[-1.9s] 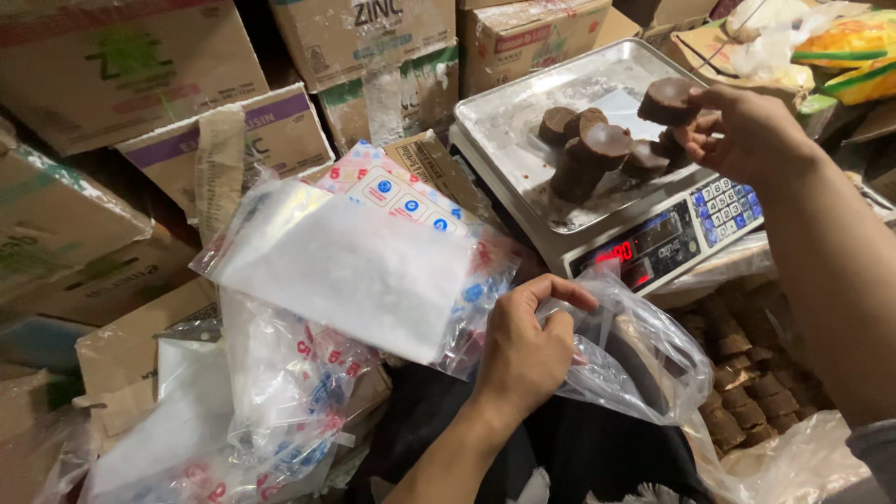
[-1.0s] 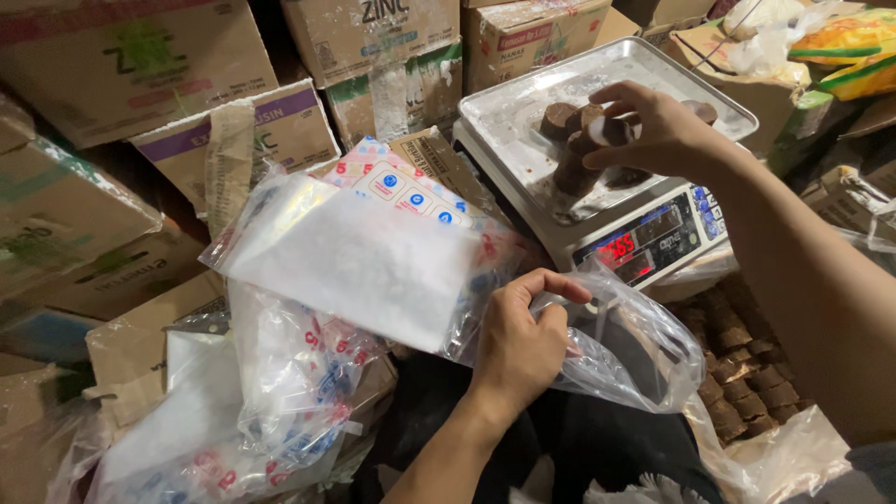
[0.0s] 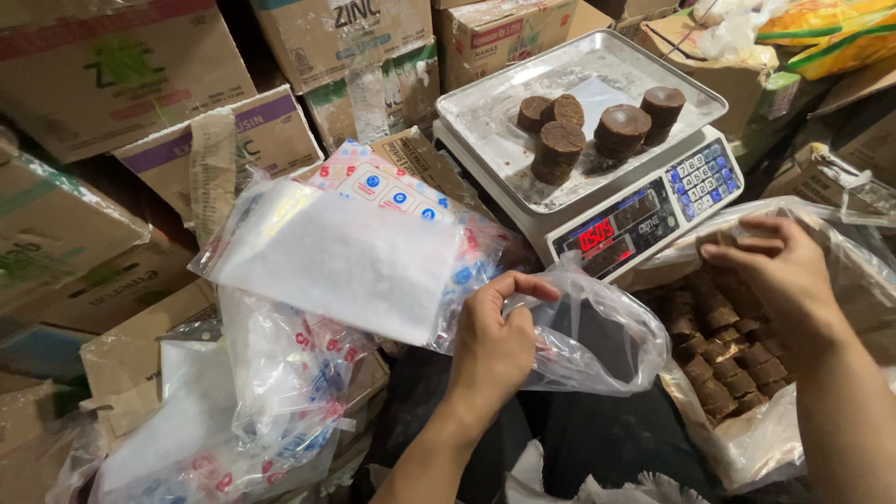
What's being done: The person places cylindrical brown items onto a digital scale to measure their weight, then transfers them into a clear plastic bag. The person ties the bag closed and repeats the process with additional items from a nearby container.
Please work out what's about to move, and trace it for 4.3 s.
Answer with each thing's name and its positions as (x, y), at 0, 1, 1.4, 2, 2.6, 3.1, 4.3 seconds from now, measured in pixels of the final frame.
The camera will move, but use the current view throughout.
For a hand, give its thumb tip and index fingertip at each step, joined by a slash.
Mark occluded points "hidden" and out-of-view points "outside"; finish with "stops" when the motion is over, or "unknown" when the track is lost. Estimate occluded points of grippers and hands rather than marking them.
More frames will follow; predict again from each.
clear plastic bag: (595, 333) (458, 170) (466, 202) (450, 209) (454, 219) (460, 214) (428, 216)
brown cylindrical block: (662, 108) (662, 108) (662, 108) (662, 108) (662, 108) (662, 108) (644, 107)
stack of brown cylindrical blocks: (557, 153) (540, 137) (498, 86) hidden hidden hidden hidden
left hand: (517, 313)/(554, 301) (401, 160)/(406, 142) (432, 180)/(430, 156) (421, 202)/(423, 155) (428, 210)/(431, 180) (429, 206)/(434, 174) (393, 212)/(397, 169)
right hand: (710, 253)/(739, 224) (530, 165)/(548, 114) (502, 116)/(532, 62) (535, 122)/(554, 83) (593, 151)/(645, 94) (593, 136)/(618, 106) (623, 125)/(665, 77)

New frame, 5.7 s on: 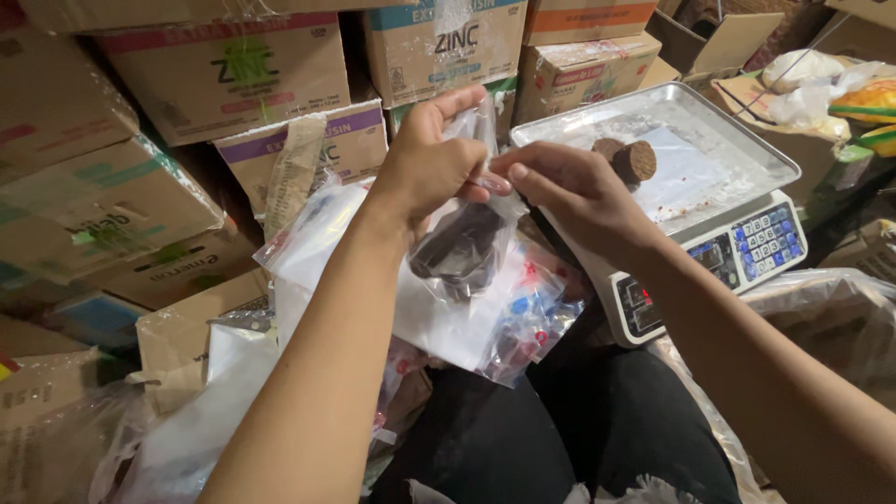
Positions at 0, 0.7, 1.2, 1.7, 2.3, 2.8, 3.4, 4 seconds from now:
clear plastic bag: (465, 224) (459, 215) (463, 209) (449, 233) (468, 221) (503, 198) (528, 193) (529, 237)
pair of brown cylindrical blocks: (626, 160) (610, 152) (624, 131) (482, 166) hidden hidden hidden hidden
left hand: (472, 158)/(477, 91) (453, 156)/(453, 99) (443, 163)/(446, 102) (449, 175)/(465, 115) (473, 167)/(477, 98) (463, 124)/(438, 39) (470, 105)/(476, 111) (571, 124)/(561, 106)
right hand: (517, 179)/(501, 165) (588, 169)/(628, 135) (589, 121)/(603, 121) (461, 129)/(470, 161) (521, 194)/(520, 194) (559, 130)/(560, 114) (639, 68)/(640, 28) (519, 227)/(519, 168)

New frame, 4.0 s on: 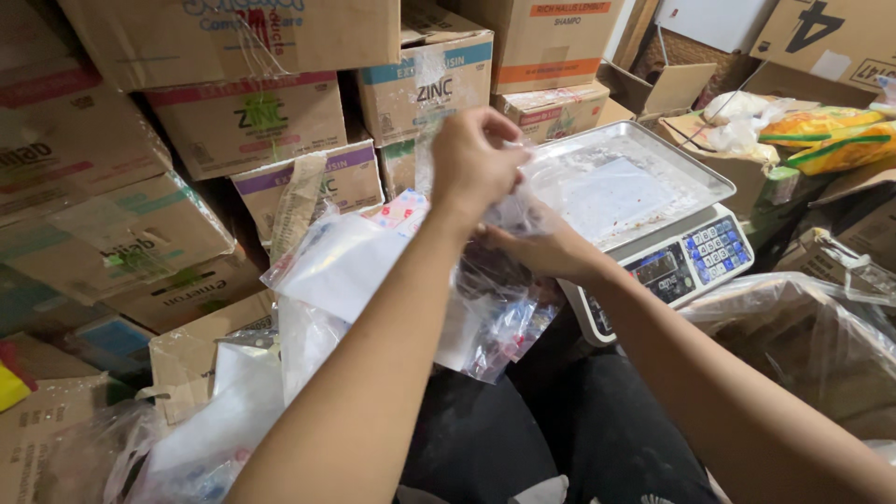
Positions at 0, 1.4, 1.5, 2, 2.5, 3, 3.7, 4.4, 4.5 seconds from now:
clear plastic bag: (501, 245) (581, 295) (581, 305) (548, 293) (496, 255) (477, 252) (485, 254) (524, 257) (526, 261)
left hand: (527, 150)/(518, 138) (591, 179)/(585, 219) (596, 183)/(587, 218) (555, 167)/(549, 218) (515, 194)/(504, 191) (475, 206)/(441, 153) (499, 168)/(492, 156) (550, 229)/(552, 231) (544, 224)/(548, 239)
right hand: (492, 236)/(492, 190) (680, 84)/(688, 28) (619, 164)/(616, 107) (704, 168)/(702, 142) (565, 230)/(572, 195) (500, 207)/(498, 212) (488, 199)/(486, 203) (532, 125)/(533, 139) (554, 90)/(559, 97)

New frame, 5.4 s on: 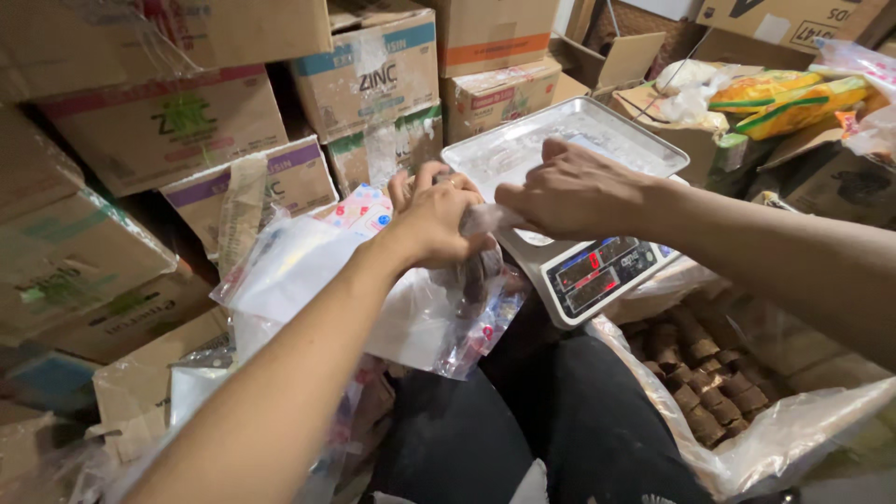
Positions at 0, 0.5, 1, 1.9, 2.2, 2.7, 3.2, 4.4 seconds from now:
clear plastic bag: (473, 259) (504, 266) (544, 233) (634, 151) (579, 139) (518, 155) (502, 234) (485, 291)
left hand: (480, 249)/(478, 219) (513, 230)/(524, 219) (563, 168)/(560, 137) (625, 81)/(623, 83) (583, 64)/(579, 66) (485, 103)/(481, 108) (506, 142)/(500, 142) (471, 234)/(460, 236)
right hand: (513, 220)/(521, 207) (557, 230)/(574, 228) (644, 159)/(588, 148) (561, 148)/(558, 140) (501, 138)/(508, 148) (468, 163)/(467, 167) (511, 174)/(508, 170) (489, 243)/(484, 228)

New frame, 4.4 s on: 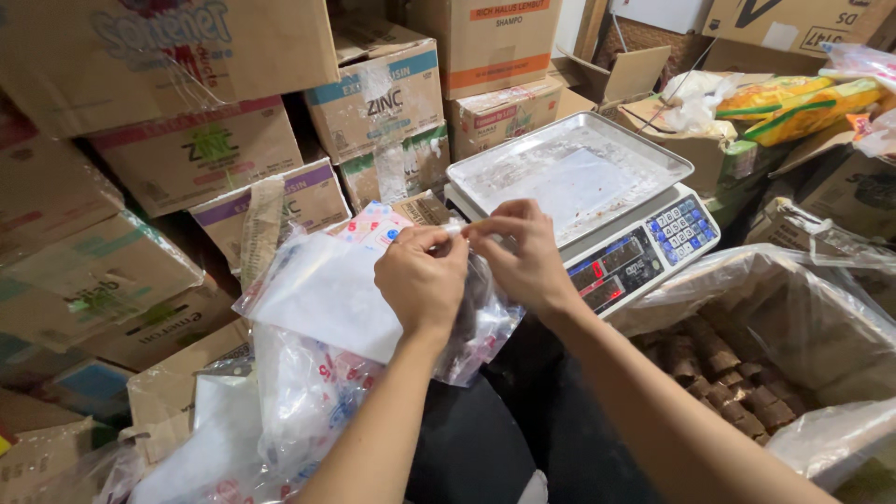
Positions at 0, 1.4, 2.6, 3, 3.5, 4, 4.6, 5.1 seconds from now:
clear plastic bag: (473, 287) (447, 305) (447, 296) (450, 300) (460, 309) (455, 312) (457, 310) (459, 303)
left hand: (457, 233)/(448, 236) (418, 240)/(398, 219) (445, 239)/(437, 239) (441, 240)/(437, 240) (444, 241)/(445, 242) (449, 254)/(431, 241) (454, 242)/(422, 227) (439, 244)/(416, 223)
right hand: (476, 242)/(472, 229) (440, 245)/(477, 228) (454, 256)/(457, 211) (460, 265)/(445, 244) (458, 254)/(466, 250) (462, 262)/(475, 263) (465, 245)/(488, 217) (456, 245)/(486, 224)

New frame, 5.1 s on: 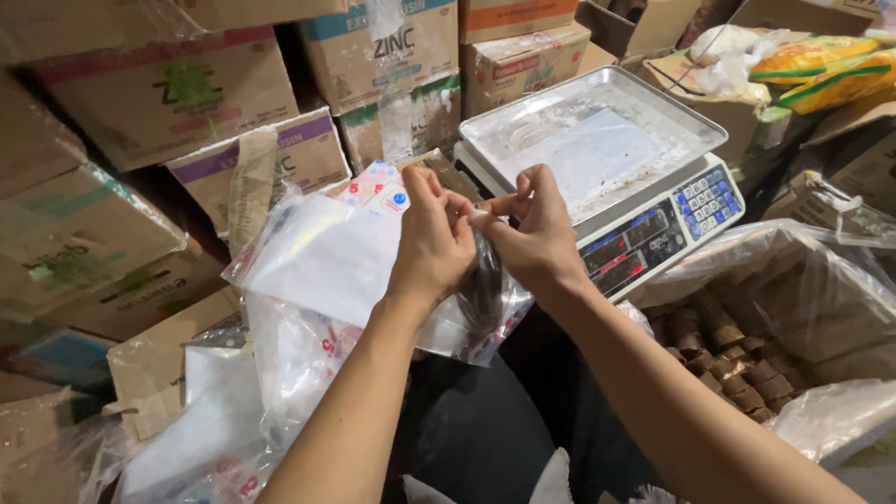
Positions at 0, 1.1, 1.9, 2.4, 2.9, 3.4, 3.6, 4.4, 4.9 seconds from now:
left hand: (462, 212)/(438, 188) (493, 226)/(482, 218) (473, 233)/(464, 218) (471, 215)/(463, 220) (476, 234)/(478, 215) (471, 245)/(469, 216) (493, 233)/(481, 199) (495, 220)/(486, 203) (493, 218)/(487, 195)
right hand: (481, 215)/(517, 192) (504, 221)/(536, 180) (491, 240)/(477, 216) (478, 238)/(475, 219) (486, 209)/(494, 220) (484, 224)/(516, 232) (490, 214)/(507, 223) (487, 203)/(501, 212) (495, 201)/(505, 209)

